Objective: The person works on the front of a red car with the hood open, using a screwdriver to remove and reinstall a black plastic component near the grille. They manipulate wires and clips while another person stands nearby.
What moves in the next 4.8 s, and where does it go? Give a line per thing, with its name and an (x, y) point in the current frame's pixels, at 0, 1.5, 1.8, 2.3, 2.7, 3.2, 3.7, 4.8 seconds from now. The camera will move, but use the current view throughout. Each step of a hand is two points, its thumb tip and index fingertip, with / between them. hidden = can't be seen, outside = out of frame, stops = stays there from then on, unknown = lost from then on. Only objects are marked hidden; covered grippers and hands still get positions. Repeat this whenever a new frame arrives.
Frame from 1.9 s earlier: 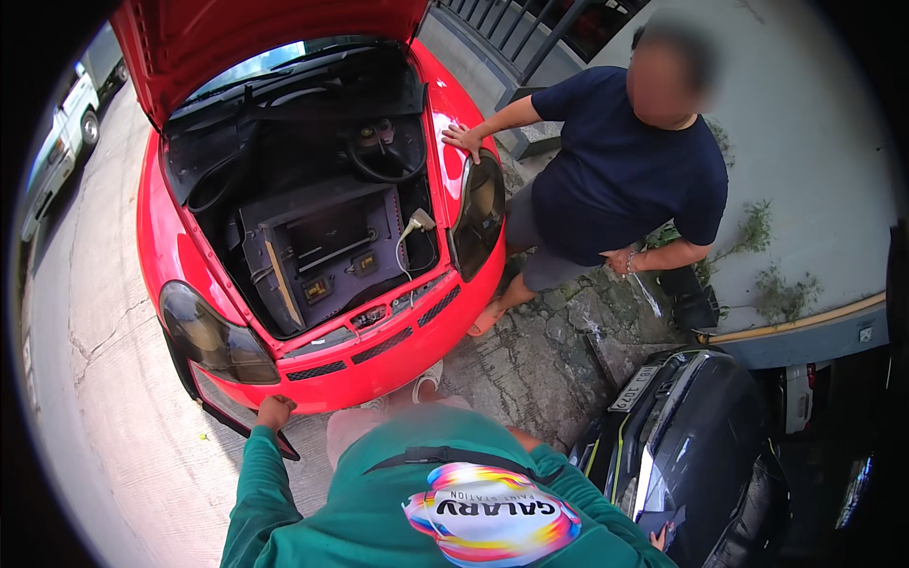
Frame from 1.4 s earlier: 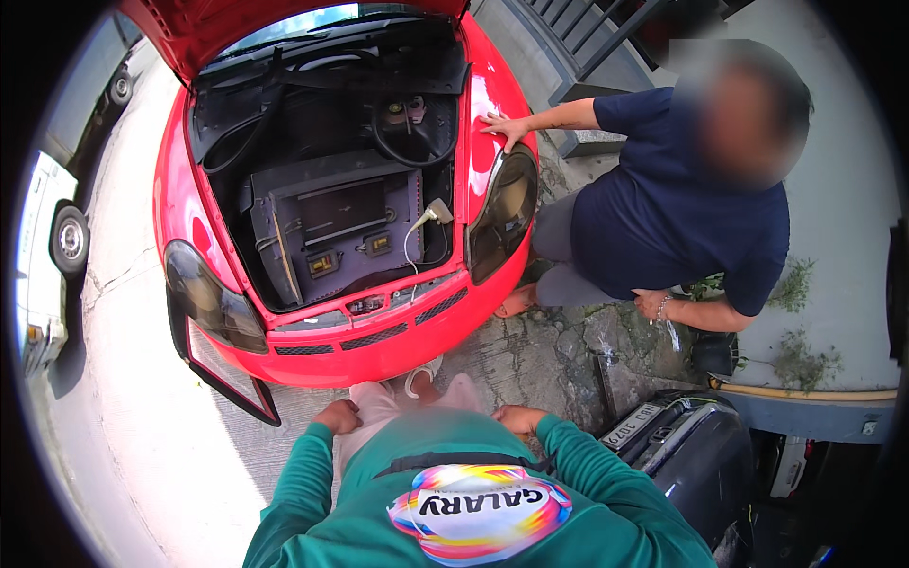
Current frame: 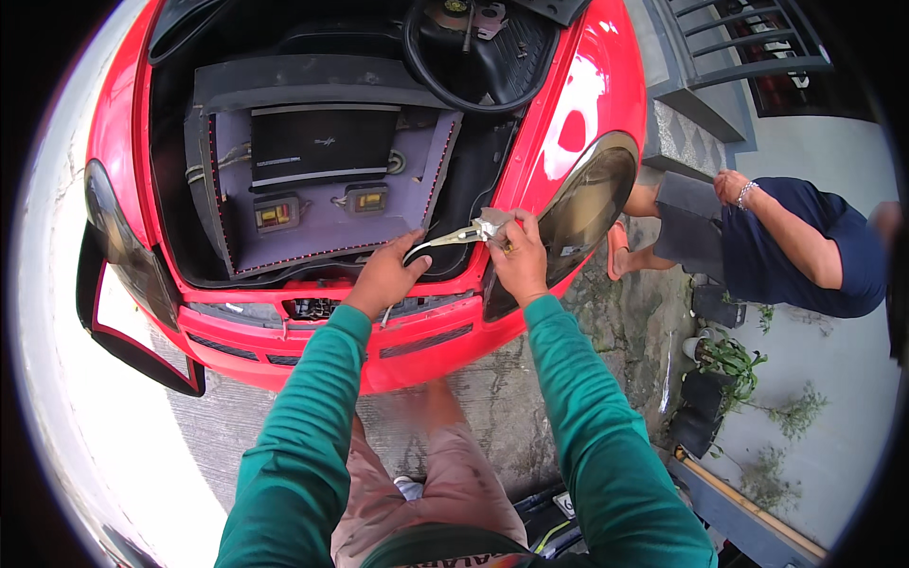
beige release actuator with white cable: (457, 237) (443, 228) stops
left hand: (423, 264)/(413, 235) (363, 333)/(358, 331) (360, 334)/(354, 328) (355, 330)/(353, 331) (368, 344)/(364, 350) (370, 339)/(375, 351) (376, 342)/(384, 358) (375, 354)/(371, 356)
right hand: (492, 244)/(504, 238) (489, 233)/(491, 221) (487, 234)/(487, 220) (486, 231)/(488, 218) (413, 315)/(403, 290) (382, 331)/(379, 323) stops

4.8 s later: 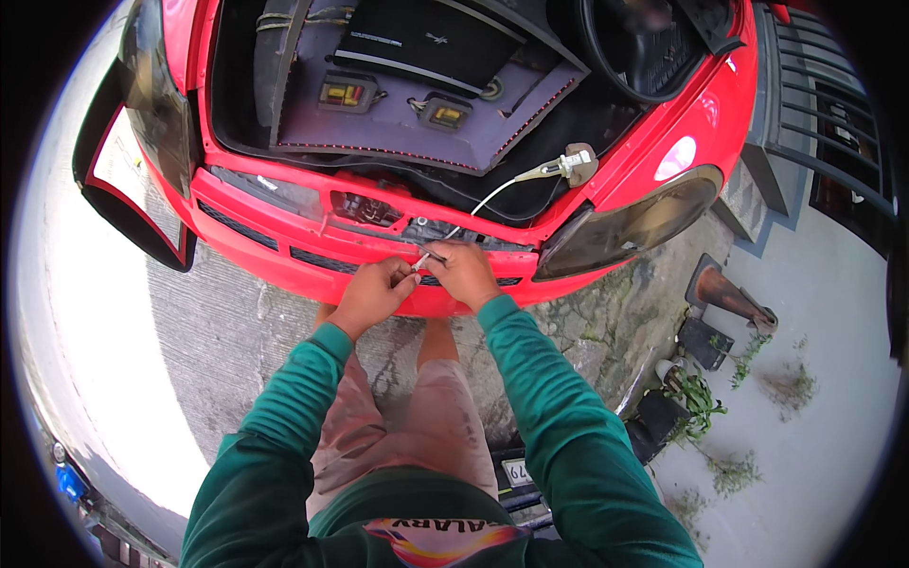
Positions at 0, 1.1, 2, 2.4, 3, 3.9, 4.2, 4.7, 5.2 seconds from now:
yellow-handled screwdriver: (436, 257) (435, 277) (438, 280) (441, 281) (441, 280) (422, 265) (440, 272) (501, 306) (552, 334)
left hand: (413, 278)/(406, 278) (418, 278)/(421, 290) (406, 292)/(412, 288) (364, 315)/(368, 308) (372, 316)/(375, 314) (394, 267)/(387, 285) (300, 299)/(290, 304) (277, 338)/(276, 326) (247, 311)/(257, 290)
right hand: (427, 261)/(423, 251) (426, 248)/(418, 261) (424, 251)/(417, 267) (423, 251)/(416, 269) (423, 252)/(416, 268) (407, 242)/(403, 263) (424, 270)/(423, 289) (512, 368)/(514, 366) (545, 344)/(542, 342)

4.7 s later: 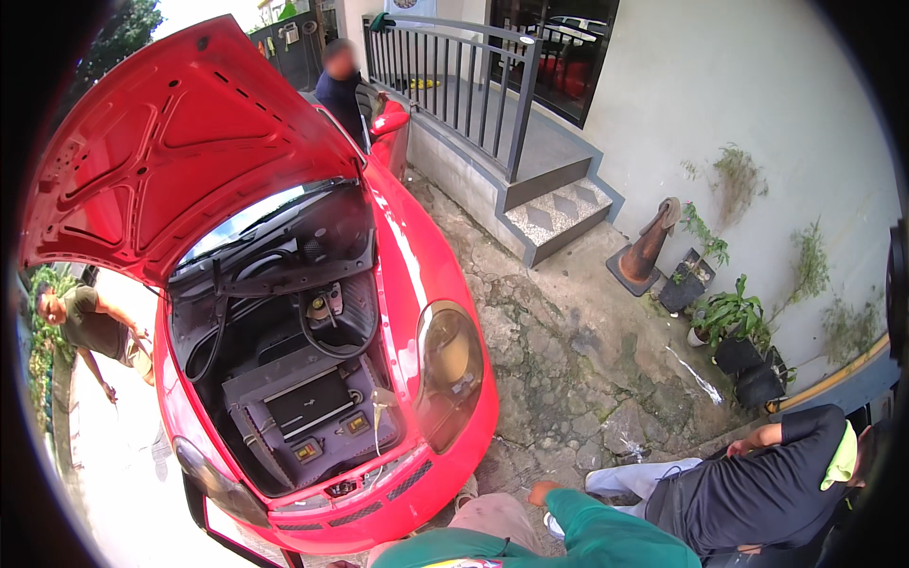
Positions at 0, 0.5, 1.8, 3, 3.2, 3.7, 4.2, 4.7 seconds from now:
yellow-handled screwdriver: (452, 478) (496, 462) (528, 474) (540, 461) (535, 463) (508, 503) outside (404, 476)
left hand: outside (330, 561)/(330, 551) (332, 554)/(332, 558) outside outside outside outside (340, 505)/(333, 494)
right hand: (524, 498)/(535, 494) (493, 471)/(503, 470) (521, 480)/(531, 477) (535, 470)/(542, 473) (531, 470)/(539, 474) (504, 522)/(507, 523) outside (404, 482)/(401, 477)

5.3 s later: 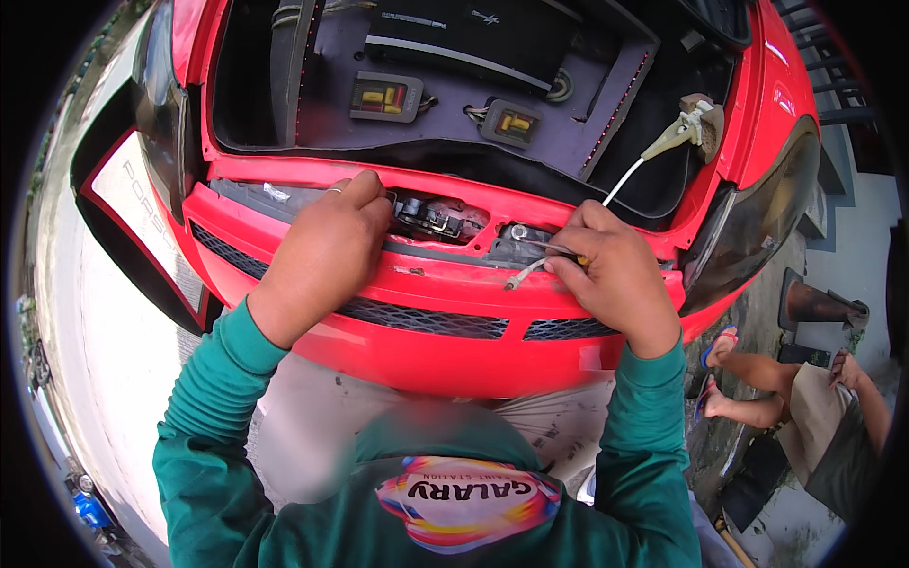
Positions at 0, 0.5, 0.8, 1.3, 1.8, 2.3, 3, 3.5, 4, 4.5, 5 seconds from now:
yellow-handled screwdriver: (560, 251) (546, 246) (491, 249) (472, 258) (480, 239) (504, 236) (526, 233) (515, 233) (508, 232) (521, 226) (496, 230)
black hood latch assembly: (432, 219) (425, 224) (428, 236) (430, 248) (436, 238) (443, 227) (458, 225) (453, 229) (448, 231) (465, 220) (445, 230)
thin metal wire with black tip: hidden hidden hidden hidden (379, 202) (400, 208) hidden hidden (119, 371) (112, 494) (163, 488)
left hand: (374, 229)/(379, 217) (379, 256)/(377, 249) (377, 284)/(377, 272) (396, 316)/(385, 290) (439, 311)/(414, 222) (383, 214)/(392, 192) (393, 214)/(390, 208) (241, 64)/(237, 85) unknown
right hand: (558, 266)/(559, 245) (541, 264)/(535, 224) (488, 278)/(473, 212) (471, 299)/(458, 246) (481, 272)/(462, 229) (500, 250)/(486, 227) (524, 248)/(509, 225) (506, 252)/(494, 230) (501, 250)/(487, 226) (517, 246)/(506, 223) (494, 245)/(479, 221)

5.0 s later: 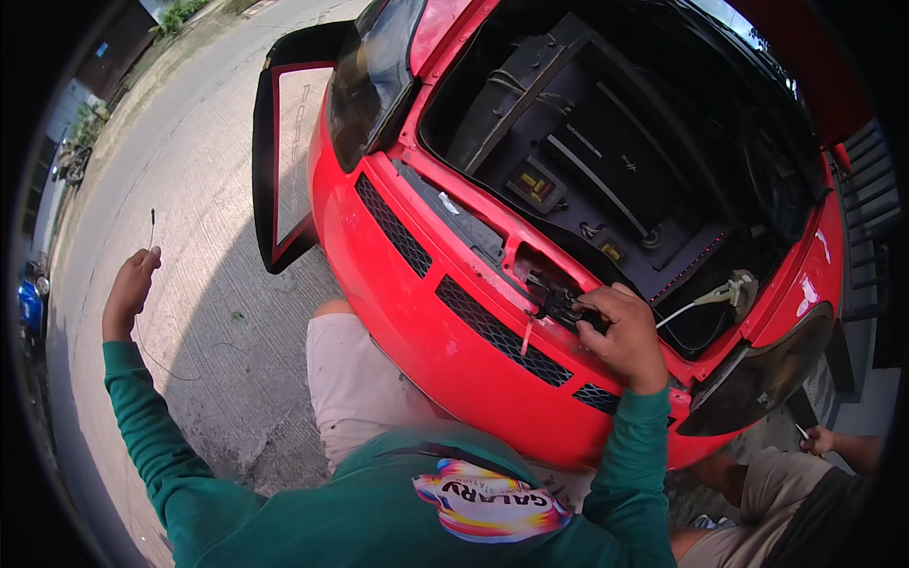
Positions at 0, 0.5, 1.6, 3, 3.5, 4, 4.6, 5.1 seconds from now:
yellow-handled screwdriver: (589, 317) (578, 336) (601, 321) (604, 305) (638, 314) (647, 309) (611, 277) (594, 263)
black hood latch assembly: (555, 301) (555, 302) (537, 294) (549, 282) (568, 272) (530, 264) stops
dark gray carpet trunk liner: (561, 239) (561, 239) (561, 239) (561, 239) (561, 239) (561, 239) (574, 258) (563, 248)
left hand: (155, 247)/(154, 271) (272, 372)/(267, 365) (490, 308)/(515, 268) (507, 283)/(519, 249) (538, 273)/(535, 217) (533, 237)/(552, 216) (539, 248)/(548, 225) (526, 267)/(536, 244)
right hand: (583, 327)/(582, 305) (574, 345)/(572, 328) (578, 322)/(573, 296) (588, 301)/(595, 297) (599, 301)/(614, 302) (609, 301)/(612, 284) (624, 290)/(612, 286) (610, 284)/(604, 272)

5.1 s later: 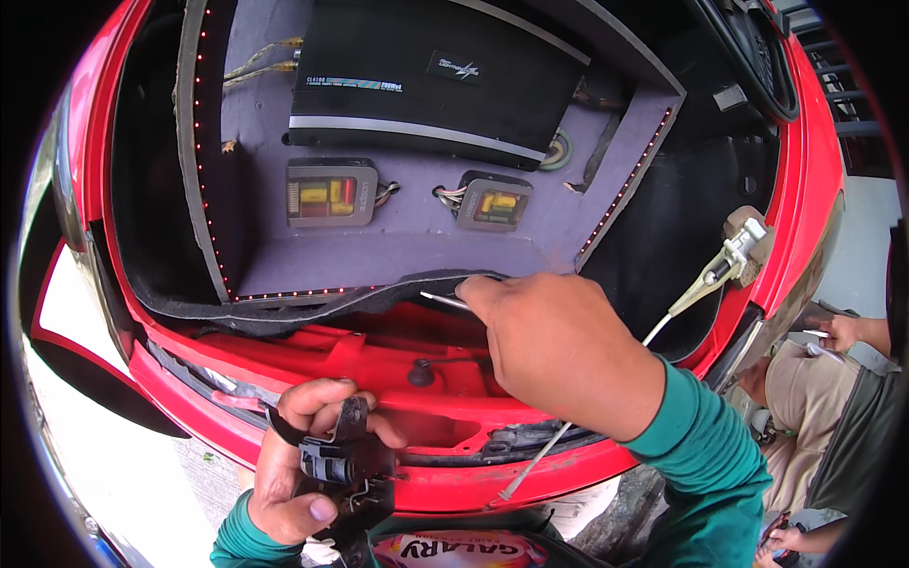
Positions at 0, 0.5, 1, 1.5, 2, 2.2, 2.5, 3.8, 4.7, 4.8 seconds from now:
yellow-handled screwdriver: (462, 304) (552, 359) (476, 304) (459, 313) (473, 350) (472, 344) (478, 355) (483, 335) (471, 342) (473, 342)
black hood latch assembly: (345, 476) (347, 479) (345, 474) (324, 490) (331, 481) (327, 482) (328, 486) (340, 506) (352, 500) (353, 500)
dark gray carpet trunk liner: (405, 291) (438, 304) (463, 282) (454, 282) (458, 280) (458, 280) (458, 285) (471, 289) stops
left hand: (332, 514)/(342, 375) (354, 531)/(344, 412) (351, 528)/(340, 400) (305, 478)/(348, 438) (303, 526)/(315, 416) (297, 508)/(334, 429) (301, 480)/(354, 447) (348, 454)/(394, 479) (356, 467)/(395, 444) (359, 458)/(397, 444)
right hand: (504, 330)/(486, 306) (591, 377)/(546, 345) (506, 353)/(492, 326) (499, 351)/(481, 344) (522, 364)/(513, 365) (524, 365)/(518, 365) (526, 370)/(527, 370) (505, 355)/(510, 357) (513, 356)/(514, 355) (514, 355)/(516, 354)

